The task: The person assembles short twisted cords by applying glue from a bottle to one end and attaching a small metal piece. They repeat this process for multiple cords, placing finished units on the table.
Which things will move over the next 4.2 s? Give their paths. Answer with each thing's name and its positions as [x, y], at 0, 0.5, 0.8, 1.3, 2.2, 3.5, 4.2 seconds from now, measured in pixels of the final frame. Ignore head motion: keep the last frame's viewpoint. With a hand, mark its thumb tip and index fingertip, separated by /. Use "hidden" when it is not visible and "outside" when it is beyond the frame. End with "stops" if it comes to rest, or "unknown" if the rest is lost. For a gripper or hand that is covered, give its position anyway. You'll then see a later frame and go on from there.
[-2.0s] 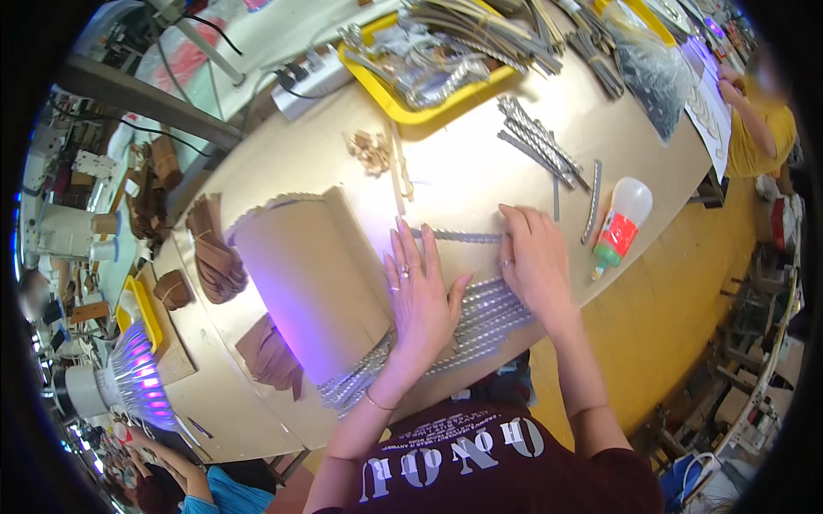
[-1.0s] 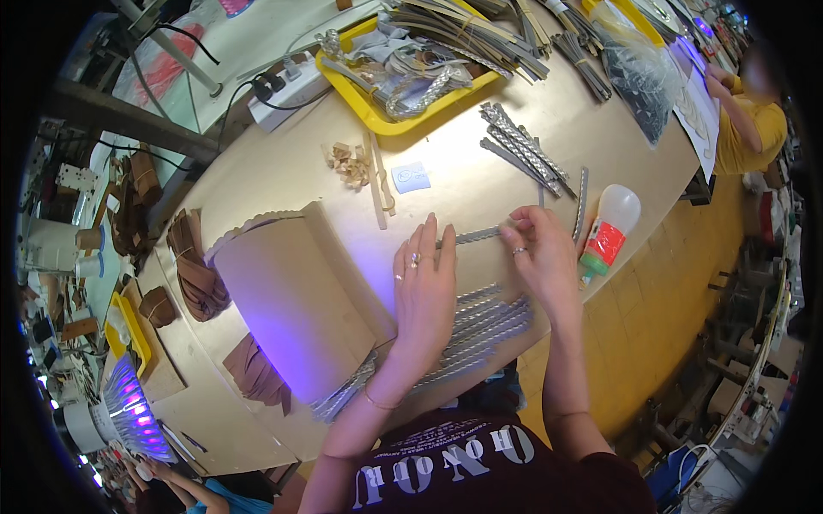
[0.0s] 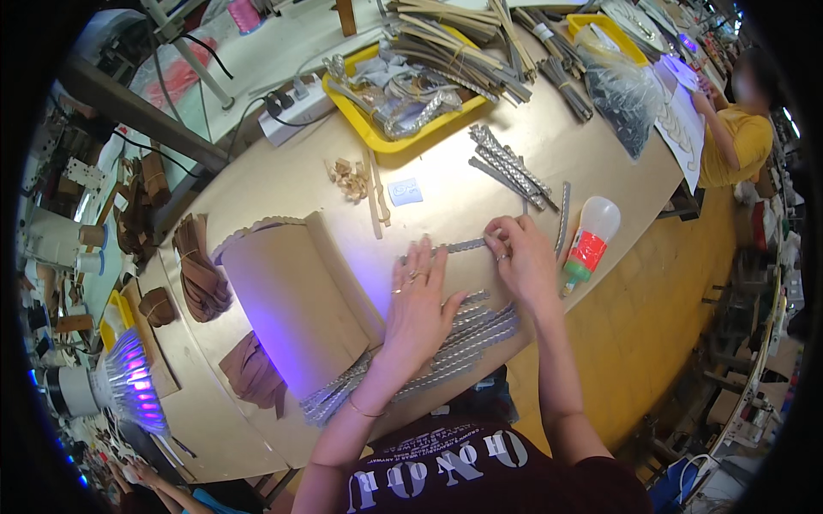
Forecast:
short silver braided cord: [450, 248] [446, 248] [447, 246] [417, 257] [445, 249] stops
left hand: [464, 294]/[439, 246] [474, 295]/[447, 251] [451, 302]/[433, 258] [410, 268]/[403, 261] [454, 286]/[452, 248] [479, 296]/[465, 252] [480, 304]/[471, 261]
right hand: [493, 238]/[497, 231] [487, 244]/[490, 235] [486, 243]/[487, 231] [443, 258]/[437, 249] [488, 257]/[494, 246] [510, 254]/[516, 243] [495, 263]/[501, 257]

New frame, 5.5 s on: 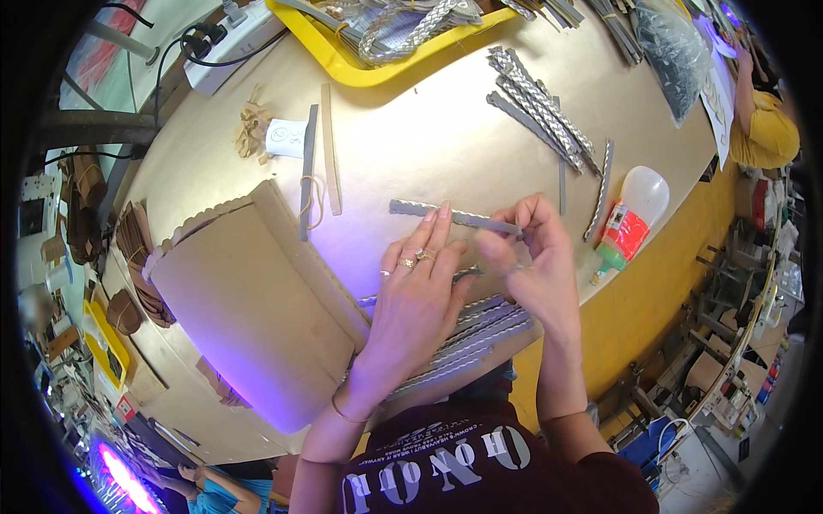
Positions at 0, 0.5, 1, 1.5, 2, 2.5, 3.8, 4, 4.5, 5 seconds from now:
short silver braided cord: [455, 217] [453, 217] [451, 217] [450, 218] [450, 217] [453, 217] [454, 215] [453, 215] [454, 212] [423, 186]
left hand: [463, 281]/[461, 238] [454, 271]/[457, 218] [454, 271]/[468, 221] [439, 281]/[477, 223] [466, 268]/[484, 220] [457, 270]/[489, 220] [427, 208]/[386, 203] [409, 204]/[380, 203] [477, 257]/[478, 220] [413, 226]/[401, 232]
right hand: [493, 231]/[511, 229] [497, 228]/[523, 203] [491, 227]/[509, 205] [513, 225]/[524, 209] [510, 221]/[537, 211] [519, 224]/[545, 213] [525, 247]/[512, 218] [525, 246]/[511, 219] [605, 244]/[622, 217] [468, 236]/[477, 219]

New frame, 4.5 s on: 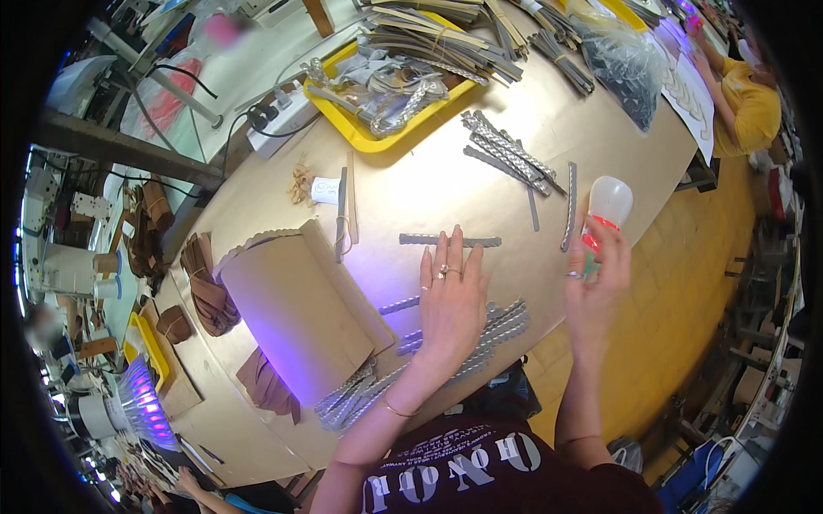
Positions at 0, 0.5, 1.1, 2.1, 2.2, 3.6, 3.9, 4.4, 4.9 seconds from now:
short silver braided cord: [450, 240] [426, 223] [434, 253] [439, 261] [439, 261] [441, 260] [443, 260] [444, 256] [445, 249]
left hand: [472, 274]/[470, 245] [421, 255]/[413, 261] [460, 280]/[458, 241] [478, 307]/[445, 257] [478, 306]/[447, 256] [477, 303]/[448, 255] [474, 300]/[452, 253] [469, 301]/[441, 256] [449, 297]/[411, 258]
right hand: [574, 246]/[582, 219] [461, 256]/[468, 244] [476, 244]/[475, 229] [489, 237]/[496, 231] [489, 236]/[496, 230] [490, 236]/[497, 231] [493, 240]/[496, 231] [505, 263]/[473, 235] [513, 243]/[509, 213]

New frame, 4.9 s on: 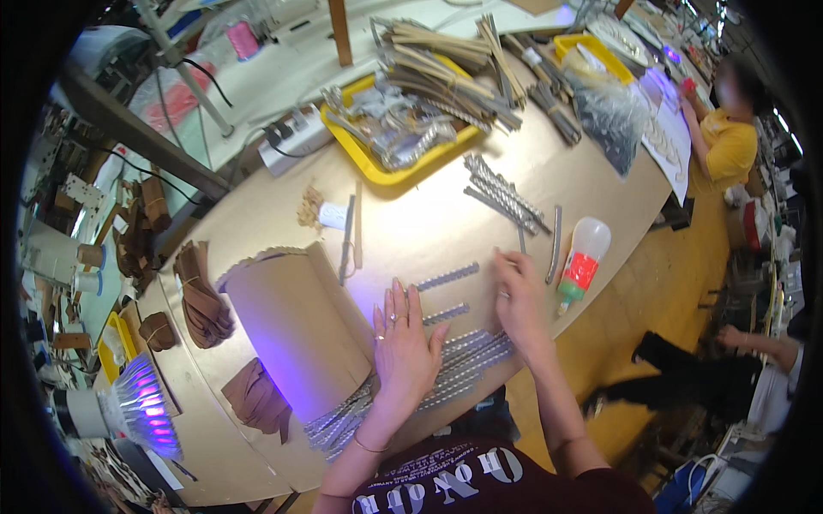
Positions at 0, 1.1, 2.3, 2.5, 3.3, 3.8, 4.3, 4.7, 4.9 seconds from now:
glue bottle with red label and green cap: [583, 261] [534, 240] [433, 273] [479, 256] [499, 243] [573, 257] stops
short silver braided cord: [440, 279] [435, 279] [420, 288] [417, 289] [418, 287] [438, 275] [438, 274] [444, 267] [425, 277]
left hand: [442, 324]/[408, 286] [433, 323]/[391, 293] [437, 330]/[393, 297] [440, 328]/[392, 295] [427, 321]/[392, 295] [415, 300]/[406, 286] [422, 306]/[415, 298] [438, 321]/[424, 305] [432, 322]/[419, 298]
right hand: [503, 275]/[501, 248] [497, 247]/[524, 226] [400, 290]/[417, 270] [438, 268]/[461, 251] [475, 246]/[483, 236] [564, 252]/[590, 239] [556, 270]/[590, 252] [438, 306]/[425, 301] [450, 289]/[446, 289]

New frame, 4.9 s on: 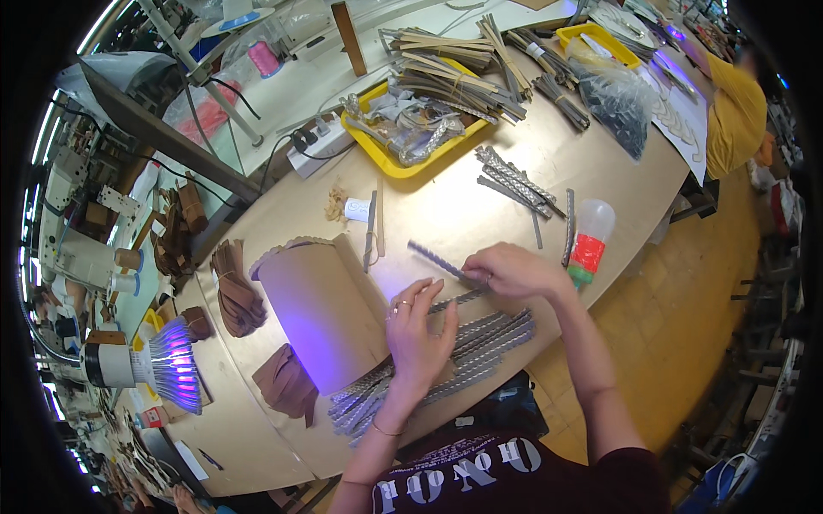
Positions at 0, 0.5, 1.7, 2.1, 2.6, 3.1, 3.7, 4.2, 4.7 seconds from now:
left hand: [450, 306]/[438, 282] [454, 300]/[449, 277] [493, 327]/[467, 293] [492, 327]/[468, 290] [498, 328]/[459, 287] [497, 325]/[453, 284] [497, 324]/[470, 286] unknown
right hand: [468, 275]/[466, 275] [516, 263]/[521, 257] [496, 291]/[503, 285] [494, 289]/[501, 280] [500, 279]/[507, 274] [500, 277]/[507, 273] [497, 273]/[503, 270] stops

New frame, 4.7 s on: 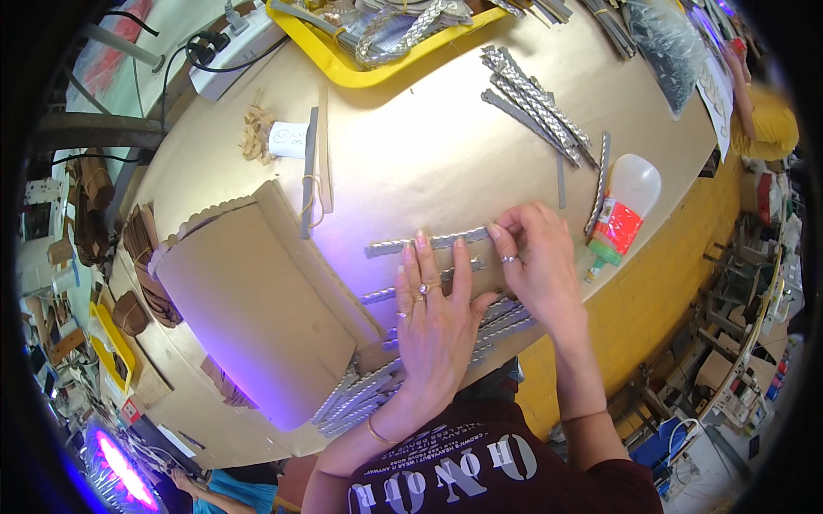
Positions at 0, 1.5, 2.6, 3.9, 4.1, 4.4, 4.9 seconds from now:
glue bottle with red label and green cap: [624, 211] [624, 211] [624, 211] [627, 217] [621, 213] [608, 206] [551, 223]
short silver braided cord: [432, 242] hidden [471, 173] [520, 128] stops
short silver braided cord: [420, 281] hidden hidden [478, 233] [475, 233] [470, 235] [459, 240]
left hand: [489, 295]/[457, 243] [466, 237]/[427, 204] [470, 283]/[451, 237] [453, 273]/[444, 241] [451, 278]/[437, 242] stops
right hand: [501, 228]/[509, 221] [468, 202]/[465, 182] [518, 173]/[519, 159] [611, 219]/[623, 187] [584, 205]/[602, 192] [571, 194]/[591, 183] [504, 215]/[542, 197]

